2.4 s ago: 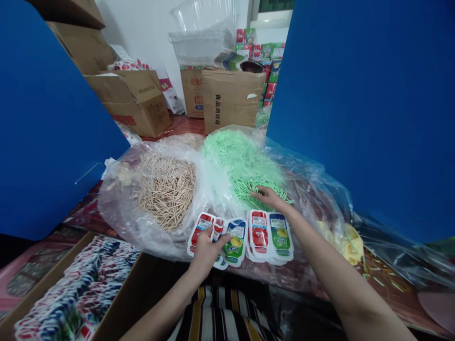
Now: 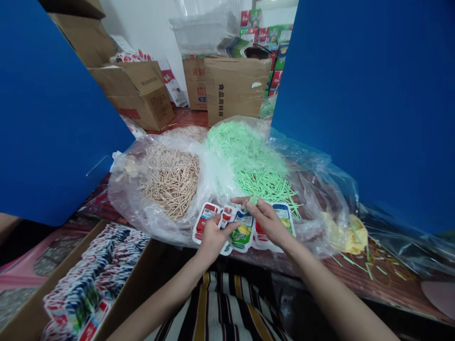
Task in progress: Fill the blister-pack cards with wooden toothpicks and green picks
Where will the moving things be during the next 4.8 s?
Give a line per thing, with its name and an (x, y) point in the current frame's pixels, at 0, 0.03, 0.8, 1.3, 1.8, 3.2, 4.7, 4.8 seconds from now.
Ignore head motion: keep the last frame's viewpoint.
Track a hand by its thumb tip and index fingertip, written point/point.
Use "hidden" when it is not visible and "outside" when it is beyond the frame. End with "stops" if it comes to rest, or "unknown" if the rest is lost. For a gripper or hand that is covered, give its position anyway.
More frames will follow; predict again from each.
red and green twin soda-print pouch: (237, 228) (237, 229) (236, 232) (235, 231) (238, 231) (235, 224) (270, 221) (270, 223)
single green pick: hidden hidden hidden (268, 179) (253, 207) hidden hidden hidden
left hand: (240, 223)/(237, 219) (240, 224)/(237, 220) (237, 224)/(234, 224) (236, 224)/(233, 222) (239, 225)/(236, 223) (235, 224)/(232, 219) (203, 218)/(198, 226) (200, 218)/(199, 226)
right hand: (250, 203)/(244, 208) (248, 206)/(242, 211) (257, 181)/(260, 182) (266, 177)/(270, 180) (257, 200)/(257, 200) (242, 227)/(241, 218) (263, 227)/(258, 220) (253, 228)/(247, 221)

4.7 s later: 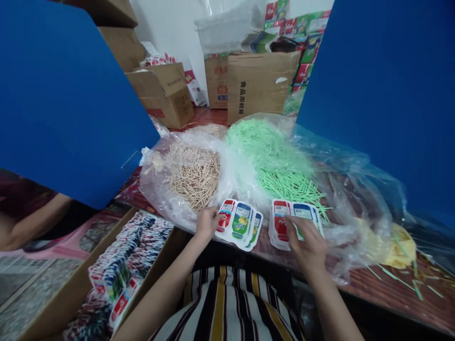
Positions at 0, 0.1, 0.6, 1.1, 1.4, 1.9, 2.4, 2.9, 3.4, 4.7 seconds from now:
red and green twin soda-print pouch: (296, 222) (296, 224) (278, 220) stops
red and green twin soda-print pouch: (234, 222) (232, 220) (222, 218) (201, 213) (195, 213) (191, 211) (191, 211) (190, 208) (189, 209) (186, 199)
bunch of wooden toothpicks: hidden hidden hidden hidden hidden hidden hidden hidden (207, 176) (190, 162)
left hand: (224, 212)/(219, 220) (221, 213)/(220, 220) (220, 213)/(222, 218) (203, 205)/(203, 209) (192, 203)/(192, 209) (188, 204)/(188, 209) (188, 204)/(189, 209) (187, 202)/(188, 208) (186, 202)/(187, 208) (180, 194)/(183, 200)
right hand: (290, 227)/(284, 218) (279, 227)/(272, 219) (227, 207)/(225, 208) (203, 197)/(210, 202) (205, 178)/(206, 183) (209, 180)/(208, 183) (209, 181)/(206, 182) (199, 178)/(205, 179) (207, 177)/(206, 178) (186, 161)/(188, 165)

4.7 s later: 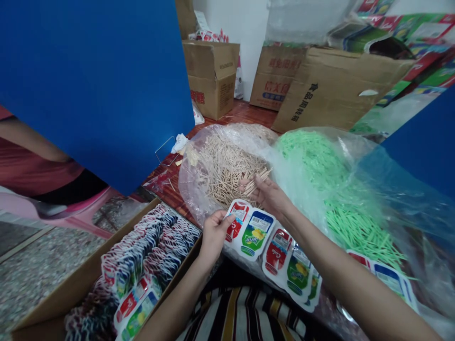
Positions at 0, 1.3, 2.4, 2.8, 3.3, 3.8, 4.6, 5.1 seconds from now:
red and green twin soda-print pouch: (248, 229) (248, 224) (251, 231) (268, 239) (294, 260) (331, 281) (355, 282) (350, 293)
bunch of wooden toothpicks: (259, 178) (239, 194) hidden hidden hidden hidden hidden hidden
left hand: (234, 215)/(233, 221) (234, 214)/(232, 216) (251, 232)/(246, 224) (266, 244)/(264, 232) (302, 255)/(293, 246) (343, 282)/(325, 269) (370, 282)/(349, 268) (365, 294)/(343, 280)
right hand: (255, 177)/(252, 180) (249, 209)/(238, 191) (253, 221)/(254, 224) (272, 225)/(270, 226) (308, 246)/(306, 249) (366, 229)/(358, 232) (346, 227)/(346, 225) (362, 226)/(369, 235)

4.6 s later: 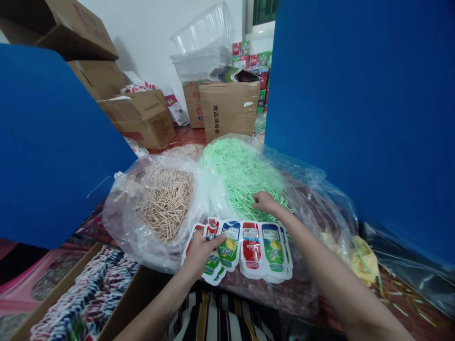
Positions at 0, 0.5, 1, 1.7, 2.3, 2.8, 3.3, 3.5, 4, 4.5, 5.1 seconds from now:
red and green twin soda-print pouch: (223, 242) (220, 252) (208, 264) (190, 245) (211, 231) (217, 224) (220, 220) (218, 221) (213, 220) (203, 222) (199, 222)
bunch of green picks: hidden hidden hidden (249, 198) (247, 189) (227, 197) (226, 198) (224, 198) hidden hidden hidden
left hand: (227, 237)/(224, 234) (224, 248)/(222, 244) (211, 256)/(213, 252) (191, 241)/(194, 239) (212, 225)/(214, 224) (219, 221)/(221, 217) (220, 215)/(223, 212) (219, 216)/(221, 214) (213, 217)/(215, 216) (206, 217)/(206, 218) (201, 218)/(204, 218)
right hand: (251, 204)/(253, 202) (253, 199)/(260, 204) (245, 203)/(249, 203) (247, 196)/(252, 201) (238, 190)/(242, 191) (223, 200)/(222, 203) (230, 189)/(223, 191) (229, 188)/(222, 187) (240, 187)/(239, 177) (209, 217)/(208, 200) (208, 218)/(206, 209)

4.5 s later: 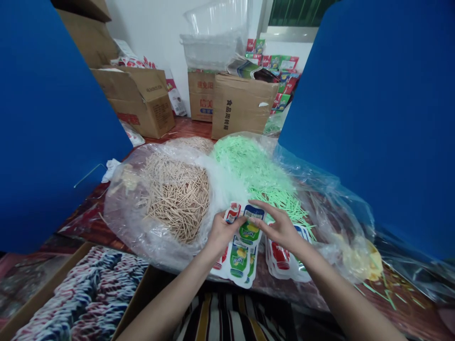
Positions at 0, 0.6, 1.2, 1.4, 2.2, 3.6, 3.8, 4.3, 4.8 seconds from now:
red and green twin soda-print pouch: (245, 224) (242, 224) (240, 223) (241, 222) (258, 243) hidden hidden hidden hidden
red and green twin soda-print pouch: (232, 257) (232, 257) (232, 257) (232, 257) (232, 257) (222, 249) (211, 249) (191, 251) (180, 260)
left hand: (248, 218)/(244, 219) (244, 219)/(242, 219) (241, 220)/(241, 215) (237, 221)/(237, 217) (255, 246)/(250, 239) (214, 238)/(215, 242) (208, 232)/(212, 235) (185, 238)/(185, 243) (168, 244)/(171, 250)
right hand: (254, 219)/(250, 200) (254, 220)/(254, 210) (249, 224)/(247, 220) (250, 225)/(248, 219) (261, 248)/(264, 237) (226, 233)/(221, 226) (218, 229)/(216, 230) (188, 230)/(191, 235) (178, 213)/(185, 209)

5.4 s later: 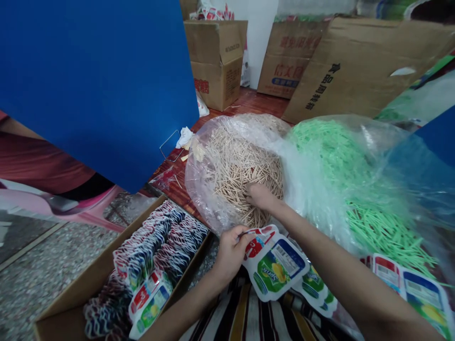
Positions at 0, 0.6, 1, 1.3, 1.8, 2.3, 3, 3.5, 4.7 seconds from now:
red and green twin soda-print pouch: (272, 262) (260, 249) (263, 249) (268, 249) (280, 246) (282, 244) (272, 235) (269, 232) (269, 231)
bunch of wooden toothpicks: hidden (255, 193) (258, 191) (268, 189) (293, 186) (296, 196) (279, 197) (276, 191) (270, 196)
left hand: (253, 234)/(254, 240) (243, 226)/(245, 229) (245, 225)/(247, 230) (250, 224)/(251, 229) (265, 223)/(264, 226) (270, 221)/(267, 225) (256, 217)/(255, 220) stops
right hand: (251, 197)/(248, 193) (250, 191)/(254, 197) (254, 189)/(257, 196) (263, 183)/(261, 191) (306, 179)/(294, 181) (296, 196)/(285, 193) (279, 199)/(269, 198) (278, 187)/(274, 187) (274, 175)/(264, 175)

